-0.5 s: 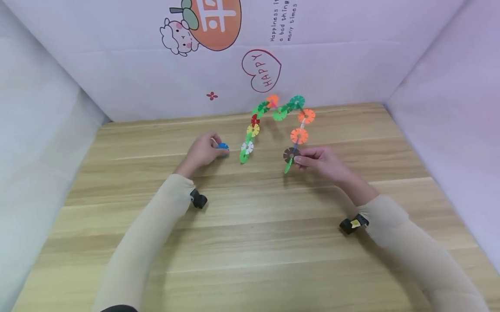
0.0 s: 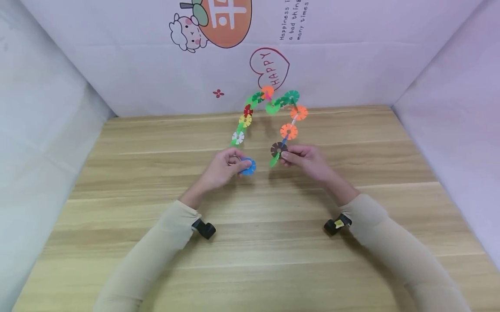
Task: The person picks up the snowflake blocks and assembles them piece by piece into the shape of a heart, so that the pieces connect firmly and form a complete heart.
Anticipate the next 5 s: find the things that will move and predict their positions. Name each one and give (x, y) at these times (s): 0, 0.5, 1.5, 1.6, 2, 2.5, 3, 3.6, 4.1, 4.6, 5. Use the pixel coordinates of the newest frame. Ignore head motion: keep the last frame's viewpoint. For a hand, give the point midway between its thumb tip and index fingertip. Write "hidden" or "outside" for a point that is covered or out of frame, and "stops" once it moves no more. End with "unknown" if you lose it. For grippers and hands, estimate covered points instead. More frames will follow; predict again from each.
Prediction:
blue snowflake block: (248, 167) (256, 170) (259, 169) (258, 169) (258, 167) (259, 169) (259, 166) (267, 165) (277, 163) (285, 162) (284, 165)
multicolored snowflake block heart assembly: (273, 110) (270, 106) (269, 108) (270, 107) (276, 110) (274, 111) (271, 117) (270, 115) (278, 108) (274, 99) (268, 100)
left hand: (253, 162) (262, 175) (265, 173) (265, 173) (266, 170) (267, 173) (268, 169) (264, 165) (234, 143) (241, 140) (246, 152)
right hand: (286, 156) (280, 152) (278, 155) (278, 155) (277, 154) (278, 160) (276, 160) (275, 168) (285, 166) (293, 165) (293, 168)

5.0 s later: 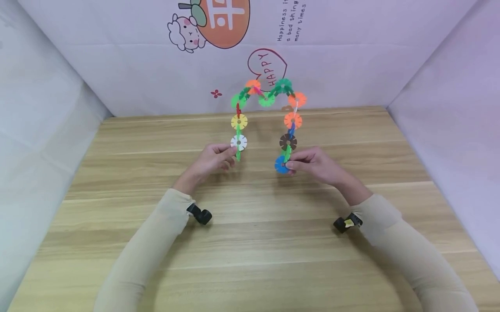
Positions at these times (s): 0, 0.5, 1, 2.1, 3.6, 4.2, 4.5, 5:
blue snowflake block: (283, 165) (268, 163) (260, 162) (257, 161) (254, 162) (253, 163) (254, 166) (251, 169)
multicolored snowflake block heart assembly: (266, 101) (259, 98) (251, 92) (251, 98) (246, 99) (249, 101) (248, 104) (249, 111)
right hand: (291, 167) (275, 165) (267, 162) (264, 167) (259, 167) (258, 170) (260, 173) (274, 154)

